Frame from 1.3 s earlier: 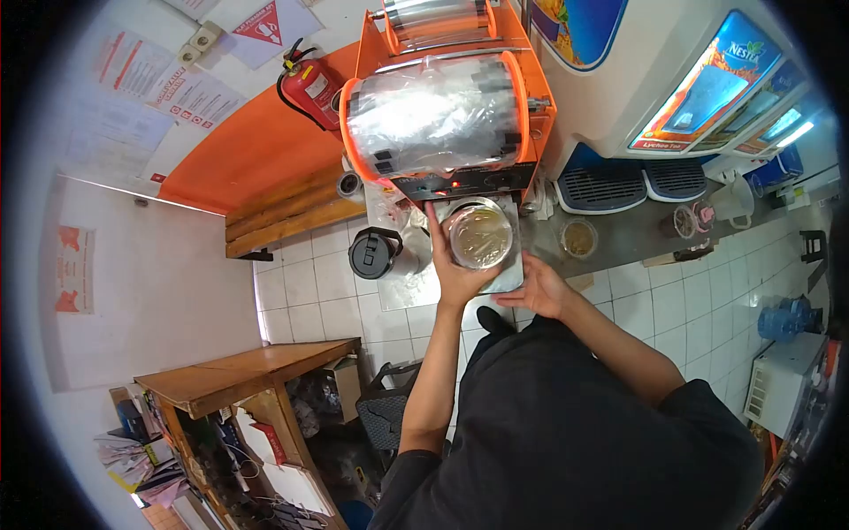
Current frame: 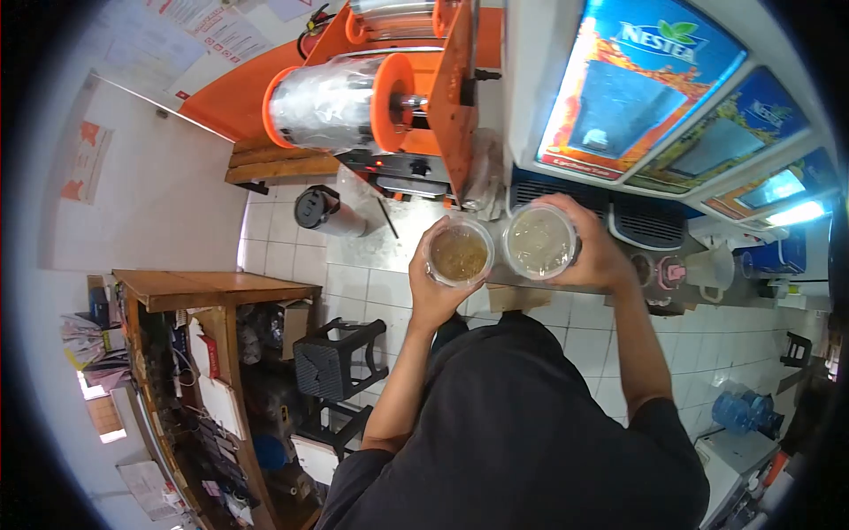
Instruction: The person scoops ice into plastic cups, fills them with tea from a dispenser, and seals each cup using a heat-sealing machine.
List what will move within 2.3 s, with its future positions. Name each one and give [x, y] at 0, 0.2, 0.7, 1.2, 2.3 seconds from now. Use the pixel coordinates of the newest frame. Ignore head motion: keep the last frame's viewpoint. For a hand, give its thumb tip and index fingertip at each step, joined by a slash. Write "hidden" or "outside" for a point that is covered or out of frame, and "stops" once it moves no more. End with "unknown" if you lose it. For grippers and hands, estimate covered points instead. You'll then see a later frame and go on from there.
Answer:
sealed plastic cup of yellow tea: [459, 252] [516, 248] hidden hidden hidden
sealed plastic cup of yellow tea: [540, 241] [580, 249] [592, 265] [624, 238] [419, 496]
plastic cup of dark drink: [641, 270] [641, 270] hidden hidden [515, 348]
left hand: [490, 272]/[446, 215] [546, 268]/[479, 193] [615, 267]/[567, 186] [633, 278]/[618, 215] [452, 487]/[397, 474]
right hand: [538, 269]/[539, 203] [590, 273]/[560, 207] [617, 248]/[606, 222] [667, 250]/[667, 202] [511, 369]/[498, 338]

